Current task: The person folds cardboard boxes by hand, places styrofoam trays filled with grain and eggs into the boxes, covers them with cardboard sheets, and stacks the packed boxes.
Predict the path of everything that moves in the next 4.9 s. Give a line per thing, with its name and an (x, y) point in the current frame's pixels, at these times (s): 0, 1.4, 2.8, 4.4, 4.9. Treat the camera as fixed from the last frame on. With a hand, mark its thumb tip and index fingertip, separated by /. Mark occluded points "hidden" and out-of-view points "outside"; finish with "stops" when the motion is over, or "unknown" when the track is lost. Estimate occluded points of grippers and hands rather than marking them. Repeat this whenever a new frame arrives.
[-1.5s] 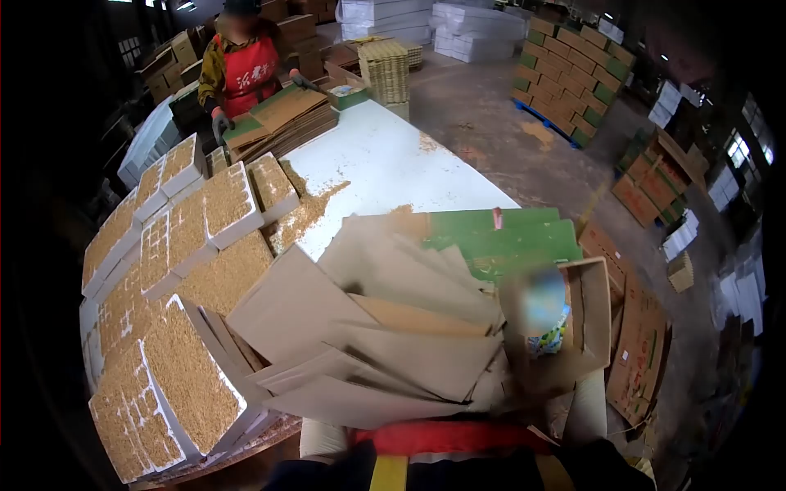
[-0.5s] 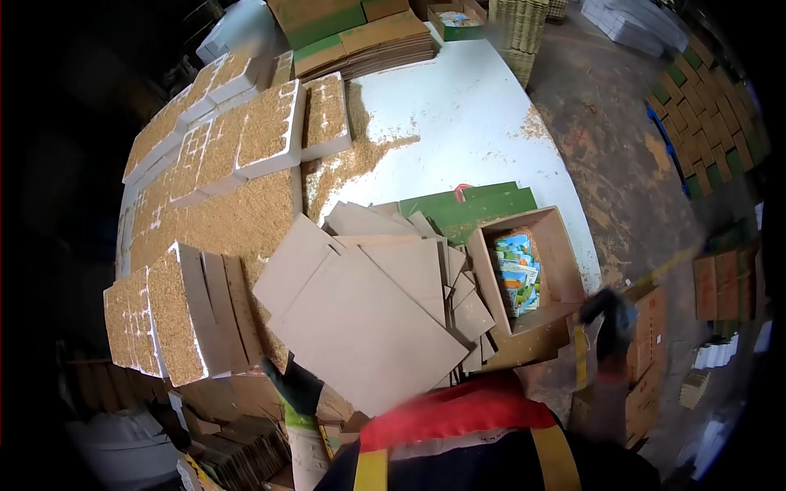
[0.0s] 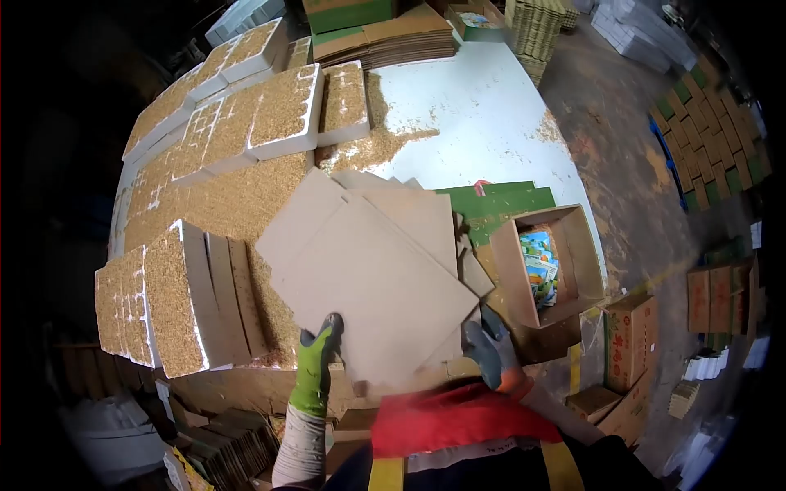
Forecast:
pile of brown cardboard sheets: (372, 273) (375, 134) (378, 148) stops
small cardboard box of colorful leaflets: (548, 266) (594, 243) (616, 322) stops
green and brown cardboard box: (485, 233) (485, 233) (440, 366) (453, 311) (460, 259)
left hand: (335, 317)/(337, 320) (404, 159)/(407, 139) (271, 374)/(276, 336) (372, 337)/(231, 289) (394, 425)/(282, 380)
right hand: (470, 330)/(471, 309) (587, 301)/(601, 292) (612, 316)/(621, 266) (523, 101)/(509, 63) (636, 261)/(576, 247)

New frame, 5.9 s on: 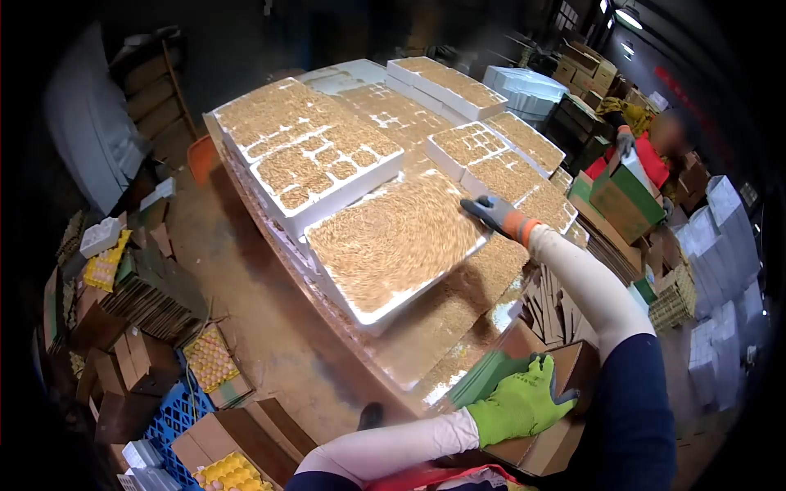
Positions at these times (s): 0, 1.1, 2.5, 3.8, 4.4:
green and brown cardboard box: (540, 399) (564, 435) stops
styrofoam tray filled with grain: (395, 242) (635, 439) hidden hidden hidden
styrofoam tray filled with grain: hidden (446, 281) (391, 249) (565, 432) (580, 444)
brown cardboard sheet: hidden hidden hidden (539, 303) (555, 209)
left hand: (560, 401)/(557, 384) (542, 391)/(565, 371) (376, 299)/(329, 289) (537, 284)/(530, 271) (531, 188)/(529, 183)
right hand: (460, 203)/(468, 214) (669, 455)/(658, 439) (440, 204)/(457, 204) (595, 453)/(608, 452) (653, 477)/(655, 475)

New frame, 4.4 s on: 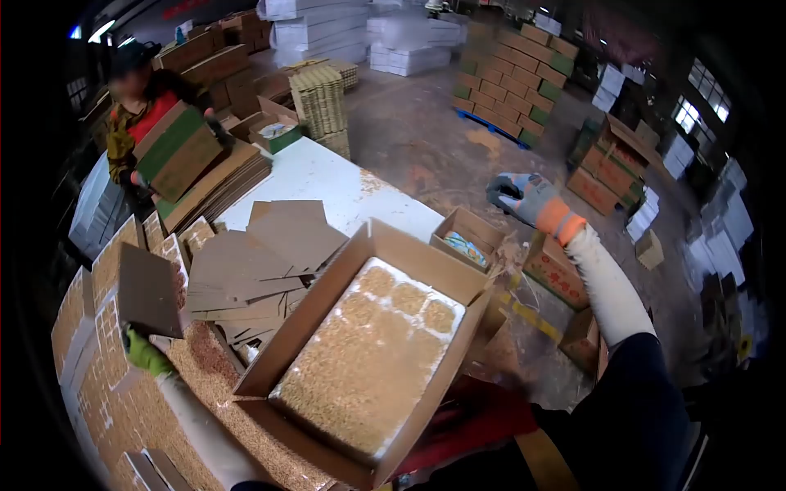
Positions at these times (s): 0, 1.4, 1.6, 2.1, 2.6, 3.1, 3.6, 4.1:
brown cardboard sheet: (151, 291) (257, 312) (306, 286) (277, 324) (302, 315) (321, 333) (376, 163) (376, 163)
small colorful leaflet: hidden (403, 284) (393, 296) (416, 337) (444, 328) (504, 255) hidden hidden
left hand: (131, 324)/(129, 320) (243, 388)/(221, 360) (257, 424)/(245, 395) (233, 423)/(217, 397) (290, 442)/(284, 426) (344, 442)/(346, 434) (303, 470)/(281, 444) (353, 425)/(305, 417)
right hand: (492, 199)/(492, 192) (428, 256)/(413, 240) (413, 280)/(392, 257) (425, 281)/(410, 264) (403, 290)/(376, 276) (495, 235)/(483, 234) (481, 227)/(471, 206) (414, 286)/(406, 271)

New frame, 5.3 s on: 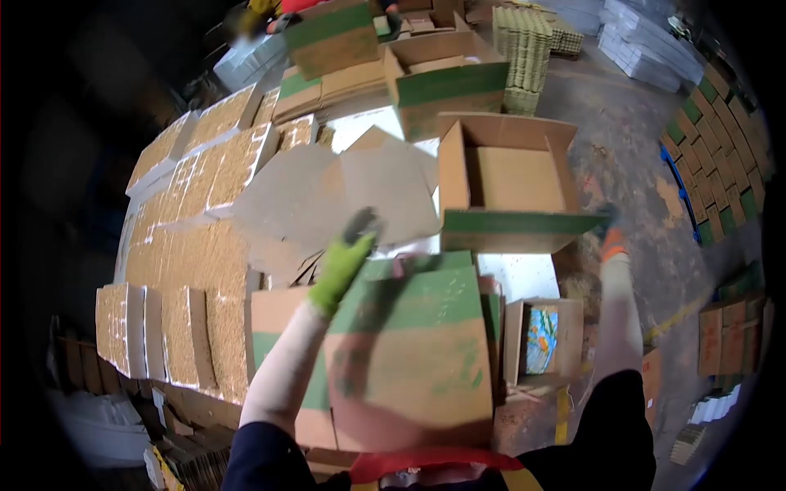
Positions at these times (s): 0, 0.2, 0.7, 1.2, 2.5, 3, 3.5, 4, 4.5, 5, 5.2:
green and brown cardboard box: (510, 184) (486, 192) stops
stack of flattened green and brown boxes: (375, 356) (375, 356) (329, 374) (322, 371) (342, 360) (330, 369) (312, 371) (372, 453) stops
green and brown cardboard box: (375, 354) (375, 354) (358, 359) (355, 361) (356, 347) (348, 355) (333, 352) (188, 369) (155, 353) (232, 360) (233, 386)
left hand: (368, 235)/(366, 218) (232, 344)/(232, 334) (269, 390)/(271, 378) (258, 384)/(259, 375) (249, 376)/(263, 368) (244, 375)/(264, 370) (261, 414)/(243, 385) (145, 394)/(144, 373) (179, 445)/(154, 429) (197, 403)/(187, 387) (180, 407)/(172, 389)
right hand: (614, 199)/(612, 197) (597, 286)/(590, 272) (353, 265)/(370, 254) (342, 275)/(361, 265) (475, 295)/(456, 294) (456, 330)/(429, 330) (442, 358)/(459, 342) (251, 400)/(210, 346) (151, 303)/(154, 261) (138, 305)/(127, 233) outside/(242, 428)

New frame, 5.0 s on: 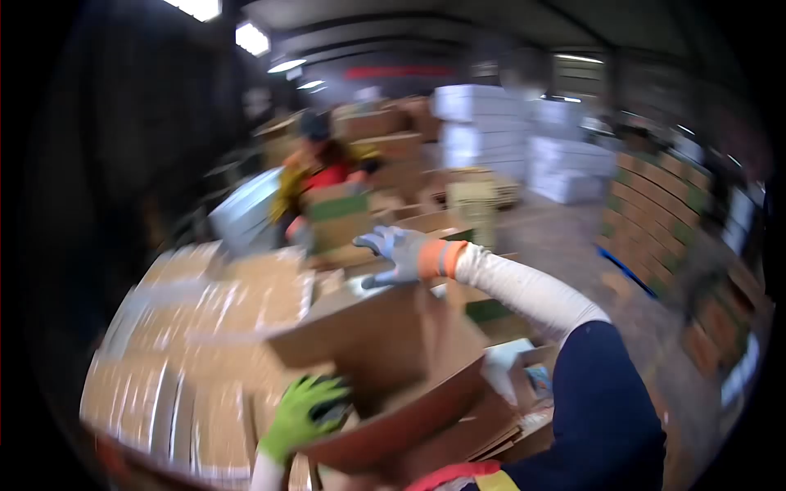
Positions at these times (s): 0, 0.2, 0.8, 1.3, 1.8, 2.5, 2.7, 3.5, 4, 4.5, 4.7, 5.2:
green and brown cardboard box: (381, 374) (391, 379) (379, 380) (387, 378) (421, 394) (416, 392) (416, 391) (401, 387) (402, 394) stops
styrofoam tray filled with grain: (221, 430) (221, 430) (221, 430) (221, 430) (221, 430) (227, 432) (228, 445) (236, 386) (387, 372) (383, 405) (417, 393) (404, 403)
left hand: (342, 416)/(349, 392) (352, 399)/(354, 379) (353, 380)/(325, 339) (363, 426)/(289, 381) (355, 465)/(330, 447) (229, 461)/(230, 476) (230, 478)/(234, 488) (183, 444)/(193, 426) (308, 393)/(307, 386) (316, 420)/(298, 395) (295, 437)/(282, 422) (278, 466)/outside
right hand: (381, 299)/(370, 270) (480, 414)/(431, 369) (376, 303)/(375, 284) (464, 325)/(460, 363) (484, 388)/(478, 366) (427, 345)/(418, 323) (429, 343)/(420, 320) (416, 339)/(405, 319) (479, 333)/(455, 321) (448, 368)/(451, 360) (461, 380)/(484, 384) (418, 428)/(428, 394)

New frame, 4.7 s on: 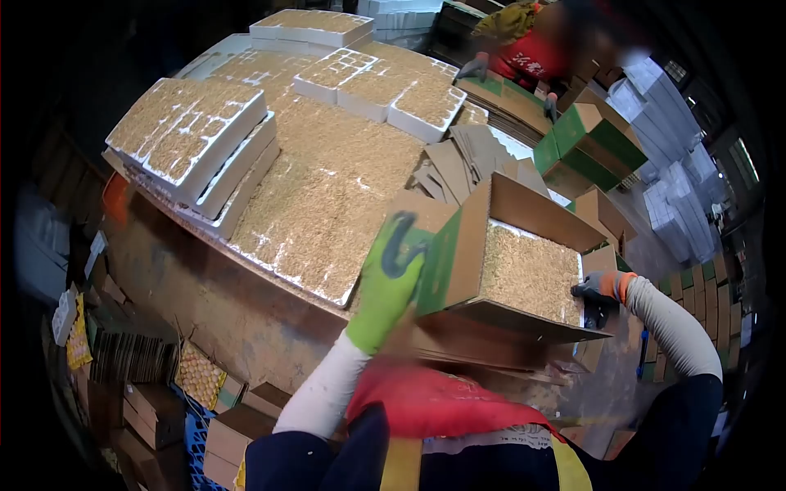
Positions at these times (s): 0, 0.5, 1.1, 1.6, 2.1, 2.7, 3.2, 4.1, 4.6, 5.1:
styrofoam tray filled with grain: (531, 276) (511, 276) (511, 283) (511, 283) (511, 283) hidden hidden hidden hidden hidden
styrofoam tray with grain and eggs: (334, 249) (326, 245) (326, 221) (330, 239) (310, 268) (264, 205) (252, 199) (252, 199) (252, 199) (270, 206)
left hand: (419, 249)/(407, 220) (321, 262)/(285, 286) (276, 260)/(284, 247) (293, 260)/(292, 253) (259, 305)/(267, 295) (229, 223)/(233, 215) (280, 293)/(258, 275) (313, 271)/(299, 239) (285, 258)/(264, 227) (256, 254)/(264, 263)
right hand: (573, 294)/(583, 313) (506, 310)/(528, 283) (532, 270)/(546, 253) (524, 273)/(524, 243) (498, 210)/(491, 178) (354, 189)/(359, 186) (353, 234)/(363, 219) (312, 270)/(306, 246) (280, 228)/(273, 212) (293, 160)/(321, 149)

